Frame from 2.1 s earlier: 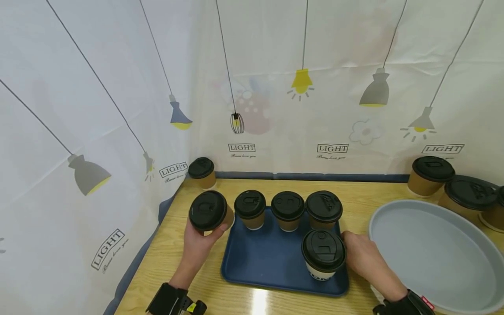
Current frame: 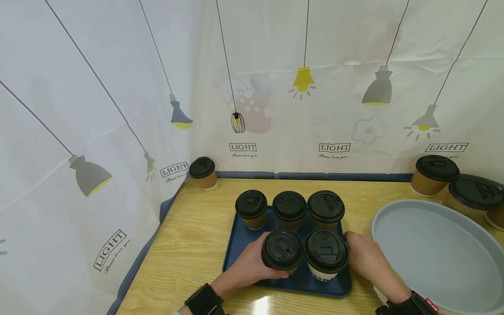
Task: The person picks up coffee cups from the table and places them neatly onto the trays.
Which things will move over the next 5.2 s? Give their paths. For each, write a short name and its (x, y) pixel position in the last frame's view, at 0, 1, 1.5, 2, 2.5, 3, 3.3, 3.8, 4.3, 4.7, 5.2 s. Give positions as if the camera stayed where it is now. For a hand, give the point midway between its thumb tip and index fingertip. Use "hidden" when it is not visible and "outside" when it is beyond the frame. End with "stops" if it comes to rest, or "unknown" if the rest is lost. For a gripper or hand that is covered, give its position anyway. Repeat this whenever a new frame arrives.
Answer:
brown paper coffee cup with black lid: (203, 172) (203, 172) (203, 172) (203, 172) (203, 172) (204, 172) (203, 173) (203, 173) (205, 173) (206, 178) (202, 187)
left hand: (285, 247) (279, 246) (247, 221) (216, 191) (205, 175) (203, 171) (204, 170) (205, 170) (206, 171) (207, 176) (204, 185)

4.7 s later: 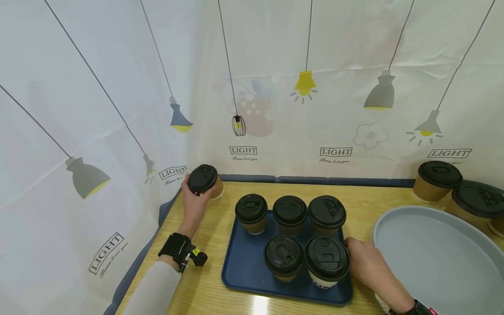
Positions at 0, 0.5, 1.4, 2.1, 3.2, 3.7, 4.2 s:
brown paper coffee cup with black lid: (206, 181) (201, 190) (215, 228) (238, 248) (241, 248) (241, 248) (236, 246)
left hand: (206, 179) (204, 189) (215, 223) (238, 240) (238, 238) (224, 241) (223, 249)
right hand: (340, 248) (340, 247) (339, 247) (339, 247) (339, 247) (346, 254) (337, 262)

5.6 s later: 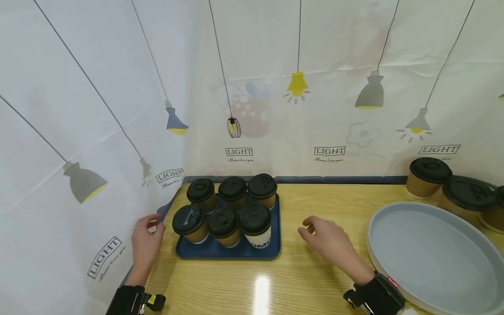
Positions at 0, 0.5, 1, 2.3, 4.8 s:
round gray tray: (438, 258) (438, 258) (438, 258) (400, 250) (363, 243)
left hand: (169, 216) (210, 208) (327, 224) (343, 220) (311, 222)
right hand: (299, 224) (349, 235) (380, 233) (399, 224) unknown

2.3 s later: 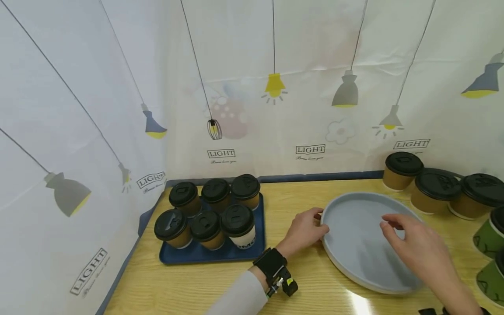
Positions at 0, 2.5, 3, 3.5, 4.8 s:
round gray tray: (376, 242) (343, 238) stops
green paper coffee cup with black lid: (494, 278) hidden hidden (470, 236) (359, 197)
left hand: (324, 216) (294, 220) stops

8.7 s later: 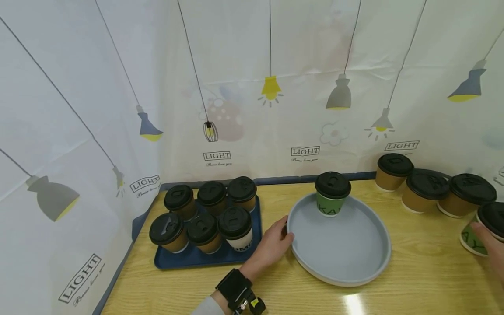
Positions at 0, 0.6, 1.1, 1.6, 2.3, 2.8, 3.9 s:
green paper coffee cup with black lid: (332, 193) (332, 193) (332, 193) (332, 193) (332, 193) (332, 193) (319, 196)
green paper coffee cup with black lid: hidden (445, 202) (390, 200) (370, 206) (368, 208) (368, 208) (355, 199)

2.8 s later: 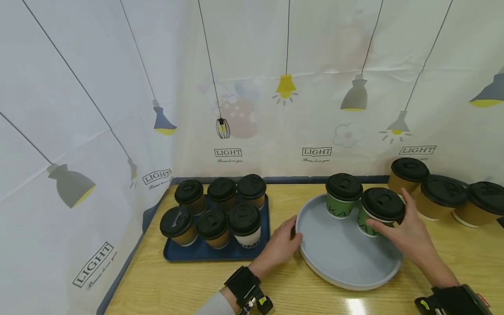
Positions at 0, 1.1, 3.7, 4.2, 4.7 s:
green paper coffee cup with black lid: (343, 195) (329, 197) (323, 200) stops
green paper coffee cup with black lid: (380, 212) (367, 202) (359, 199) stops
right hand: (381, 201) (454, 205) unknown

